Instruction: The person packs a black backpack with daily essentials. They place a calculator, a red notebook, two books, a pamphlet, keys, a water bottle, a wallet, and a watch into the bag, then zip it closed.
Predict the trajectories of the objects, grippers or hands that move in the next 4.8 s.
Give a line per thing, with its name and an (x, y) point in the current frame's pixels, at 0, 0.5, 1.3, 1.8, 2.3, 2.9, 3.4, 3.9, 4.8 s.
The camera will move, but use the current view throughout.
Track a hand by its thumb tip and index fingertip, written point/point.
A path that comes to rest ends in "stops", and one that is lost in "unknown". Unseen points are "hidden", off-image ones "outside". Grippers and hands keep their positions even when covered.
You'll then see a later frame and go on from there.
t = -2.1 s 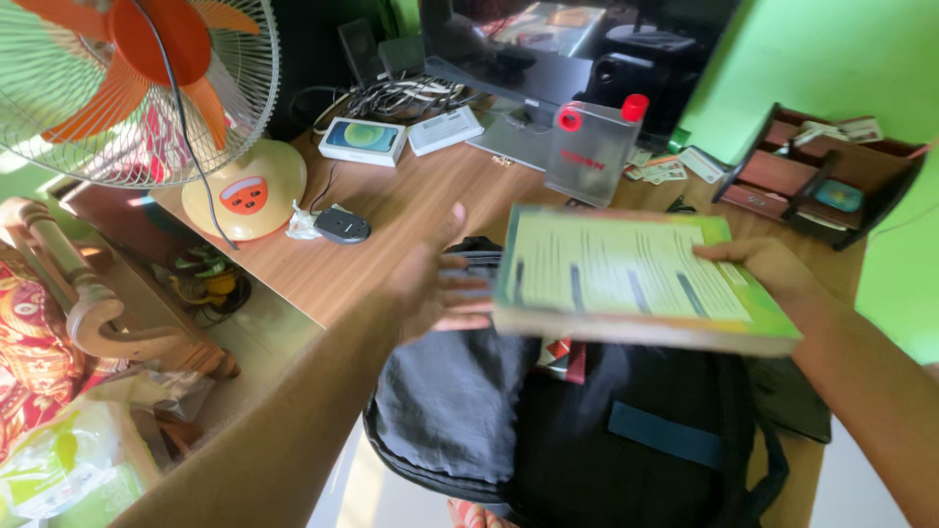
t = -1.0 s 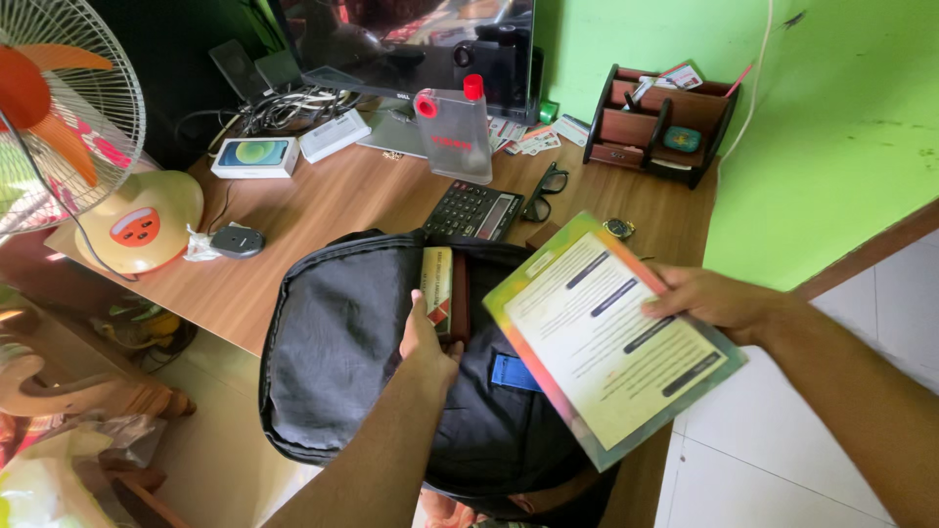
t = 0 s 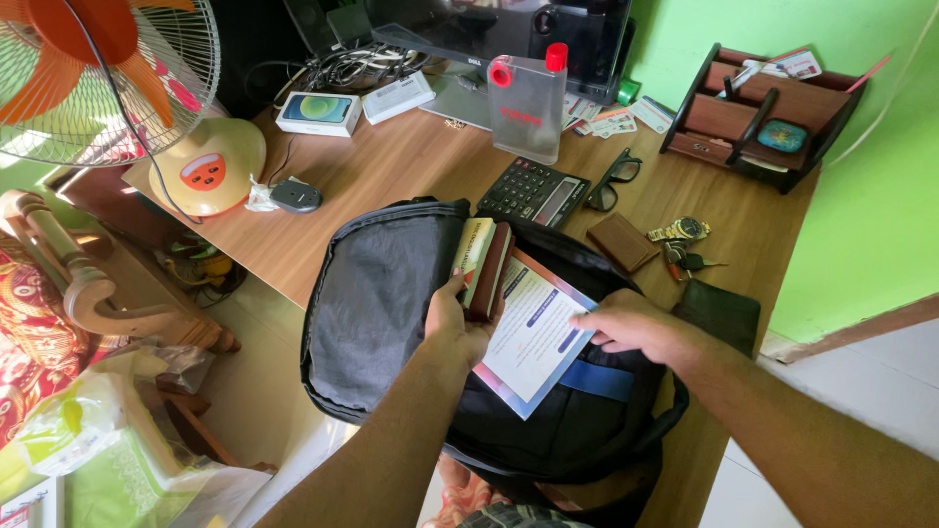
black backpack: (484, 352) (484, 352) (481, 345) (464, 357) (453, 365) (446, 360) (429, 346) (421, 347) (405, 339)
thick book with green multicolored border: (528, 330) (519, 327) (521, 304) (503, 297) (480, 283) (477, 283) (480, 280) (459, 275) (459, 268)
cream book with red diamond design: (471, 258) (469, 266) (474, 282) (474, 282) (455, 300) (453, 283) (460, 279) (436, 280) (434, 270)
dark red notebook: (491, 271) (487, 280) (500, 294) (500, 294) (487, 302) (482, 287) hidden hidden hidden
left hand: (456, 272)/(468, 297) (453, 276)/(468, 287) (394, 245)/(330, 246) (395, 275)/(369, 257) (377, 266)/(322, 277) (372, 270)/(349, 263) (354, 238)/(365, 255) (363, 265)/(348, 269) (362, 247)/(335, 256)
right hand: (572, 317)/(580, 320) (563, 288)/(554, 298) (555, 284)/(563, 274) (517, 266)/(511, 257) (484, 311)/(511, 299) (458, 306)/(509, 285) (452, 323)/(500, 304) (437, 337)/(471, 297) (438, 308)/(454, 285)

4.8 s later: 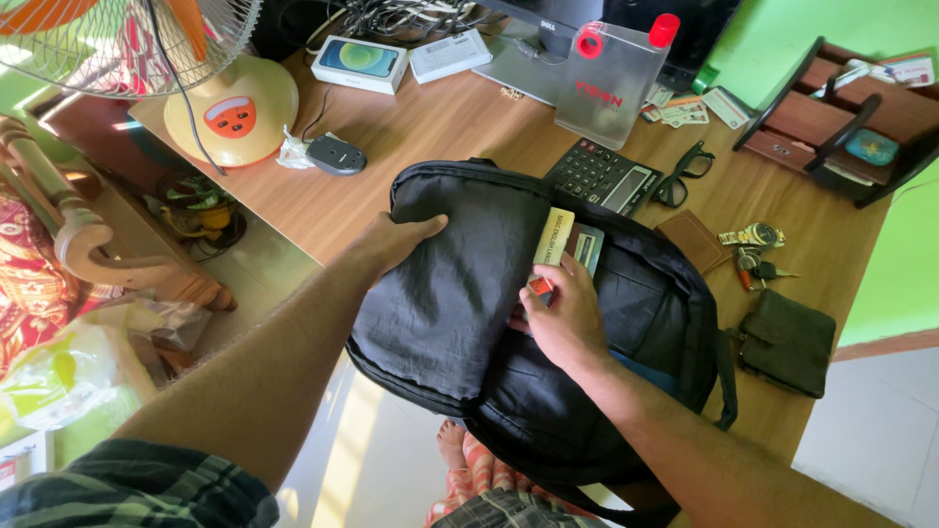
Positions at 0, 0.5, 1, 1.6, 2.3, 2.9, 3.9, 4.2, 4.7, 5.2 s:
black backpack: (525, 326) (527, 326) (544, 322) (534, 329) stops
thick book with green multicolored border: (585, 252) (578, 256) (583, 263) (494, 333) (494, 333) (494, 333) (494, 333) (546, 293) (590, 259) (592, 248)
red and white book with colorful ads on the back: hidden hidden hidden outside outside outside (146, 379) (551, 365) (868, 421) (790, 390)
cream book with red diamond design: (550, 252) (546, 257) (553, 264) (466, 313) (466, 313) (466, 313) (466, 313) (515, 278) (559, 247) (558, 236)
dark red notebook: hidden hidden hidden (511, 320) hidden hidden hidden hidden hidden (578, 244)
left hand: (444, 219)/(397, 225) (445, 247)/(404, 250) (460, 248)/(400, 239) (312, 304)/(292, 302) (94, 507)/(51, 523) outside/(6, 526) (52, 377)/(128, 317) (425, 324)/(469, 288) (555, 362)/(602, 335) (562, 348)/(582, 327)
right hand: (523, 290)/(540, 266) (521, 276)/(527, 271) (526, 273)/(534, 269) (382, 302)/(390, 256) (108, 443)/(113, 409) (129, 442)/(133, 419) (325, 371)/(318, 354) (671, 388)/(673, 333) outside (882, 455)/(877, 428)

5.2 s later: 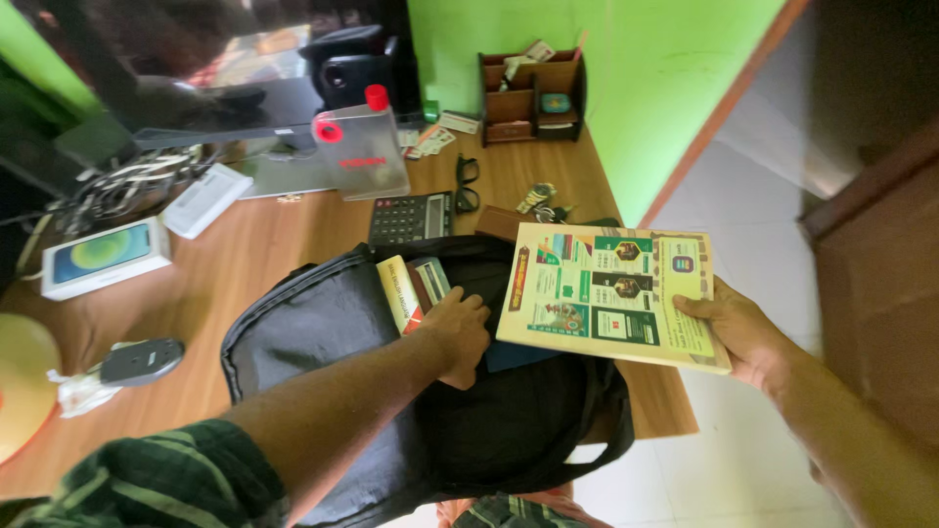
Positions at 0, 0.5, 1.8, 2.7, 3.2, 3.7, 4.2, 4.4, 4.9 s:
black backpack: (425, 381) (425, 381) (425, 381) (445, 383) (443, 377) (436, 373) stops
thick book with green multicolored border: (431, 283) (453, 280) (437, 311) (437, 311) (408, 268) (407, 276) (406, 271) (433, 312) (429, 323)
red and white book with colorful ads on the back: (613, 293) (563, 283) (467, 311) (442, 293) (429, 286) (429, 286) (429, 286) (447, 317) (432, 298)
cream book with red diamond design: (399, 293) (424, 251) (404, 307) (404, 307) (393, 292) (386, 291) (390, 292) (399, 304) (399, 304)
dark red notebook: (418, 289) hidden (423, 335) (423, 335) (419, 340) (415, 344) (412, 348) (423, 333) (423, 333)
left hand: (463, 376)/(466, 348) (475, 330)/(435, 238) (391, 345)/(327, 307) (300, 345)/(271, 350) (238, 321)/(297, 345) (223, 318)/(283, 331) (218, 311)/(282, 329) (211, 319)/(281, 335) (233, 319)/(283, 333)
right hand: (680, 296)/(668, 280) (608, 270)/(591, 256) (461, 309)/(441, 299) (446, 281)/(454, 265) (375, 318)/(413, 272) (405, 325)/(400, 288) (398, 303)/(397, 275) (431, 276)/(424, 266) (423, 308)/(427, 301)

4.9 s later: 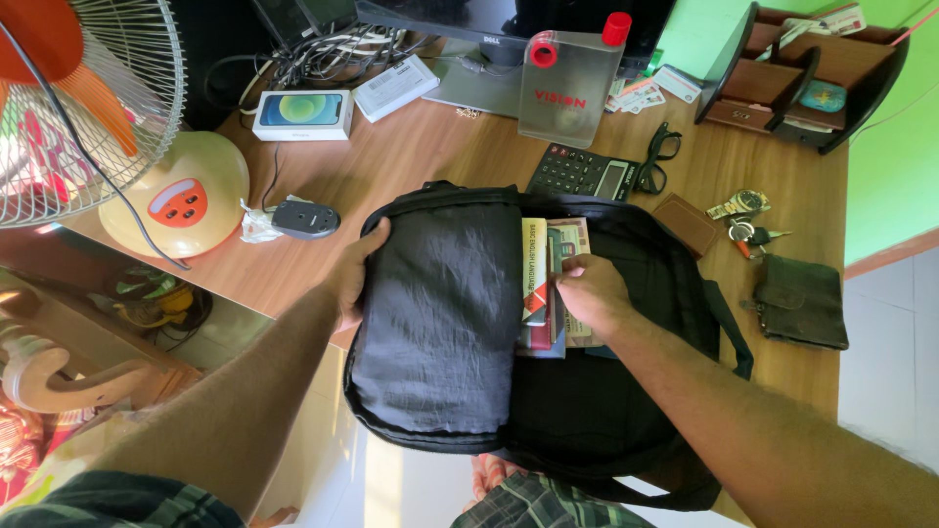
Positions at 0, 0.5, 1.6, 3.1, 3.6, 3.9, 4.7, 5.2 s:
black backpack: (528, 337) (530, 340) (536, 329) (522, 338) (517, 332) (517, 331) (506, 325) (538, 328)
dark red notebook: (543, 320) (543, 320) (543, 320) (526, 333) (525, 338) (526, 326) (529, 296) (529, 296)
left hand: (383, 217)/(417, 246) (400, 246)/(410, 276) (408, 266)/(392, 294) (365, 235)/(401, 265) (354, 234)/(394, 265) (363, 230)/(399, 260) (325, 269)/(316, 296) (470, 390)/(407, 412)
right hand: (553, 275)/(559, 269) (594, 281)/(607, 267) (584, 305)/(577, 295) (544, 301)/(561, 285) (527, 321)/(561, 311) (520, 328)/(527, 324) (612, 346)/(611, 311) (650, 363)/(649, 341)

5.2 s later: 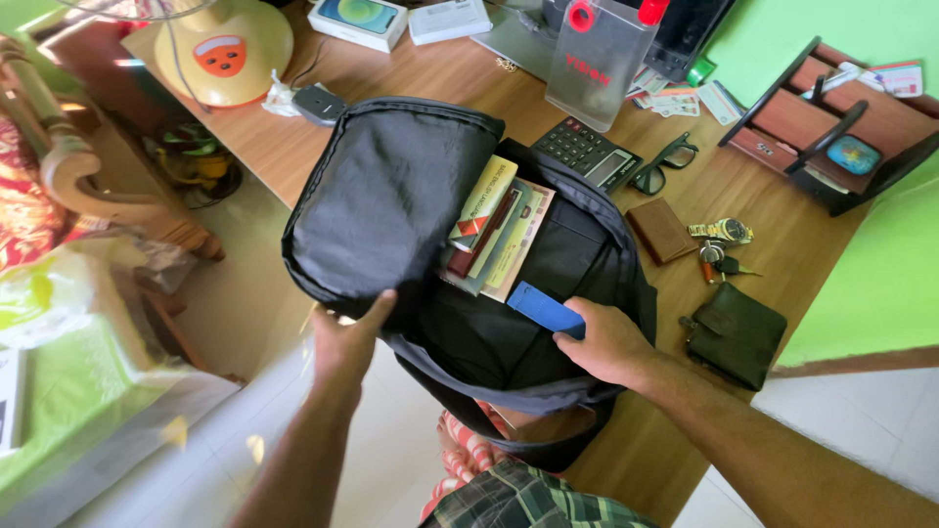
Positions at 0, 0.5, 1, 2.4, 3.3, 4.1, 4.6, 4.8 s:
black backpack: (469, 271) (481, 282) (472, 278) (490, 281) (481, 284) (462, 269) (457, 272) (448, 272)
bunch of keys: (720, 264) (720, 264) (720, 264) (715, 252) (719, 252) (523, 315) (622, 323) (656, 326)
left hand: (387, 296)/(333, 300) (393, 324)/(337, 325) (449, 367)/(366, 349) (366, 305)/(321, 320) (389, 303)/(370, 305) (312, 245)/(317, 252) (436, 368)/(476, 334) (452, 372)/(476, 337)
right hand: (555, 336)/(564, 319) (594, 348)/(590, 325) (650, 342)/(663, 312) (707, 269)/(726, 252) (714, 263)/(720, 252) (525, 323)/(518, 329) (551, 316)/(539, 310) (669, 298)/(646, 299)

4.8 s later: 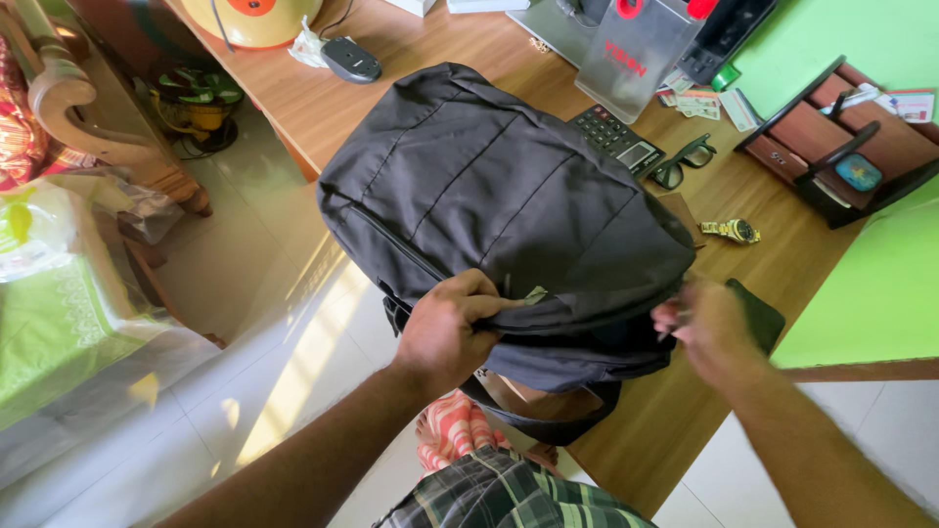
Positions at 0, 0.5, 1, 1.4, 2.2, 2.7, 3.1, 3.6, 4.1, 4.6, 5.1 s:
black backpack: (499, 235) (519, 252) (518, 246) (525, 247) (497, 238) (503, 227) (496, 222) (495, 216) (497, 229) (503, 221) (528, 227)
bunch of keys: (675, 318) (746, 276) (726, 271) stops
left hand: (492, 335)/(522, 302) (541, 382)/(529, 337) (537, 320)/(521, 313) (514, 299)/(509, 305) (397, 214)/(371, 169) (495, 256)/(490, 241) (344, 158)/(361, 163) (377, 198)/(333, 153) (556, 340)/(532, 295) (562, 333)/(541, 293) (591, 307)/(569, 286)
right hand: (692, 292)/(669, 291) (735, 284)/(748, 273) (582, 373)/(590, 338) (542, 321)/(548, 312) (519, 294)/(541, 286) (532, 297)/(558, 247) (581, 312)/(612, 259) (597, 338)/(608, 304) (551, 292)/(562, 267) (615, 330)/(614, 321) (727, 352)/(735, 341)

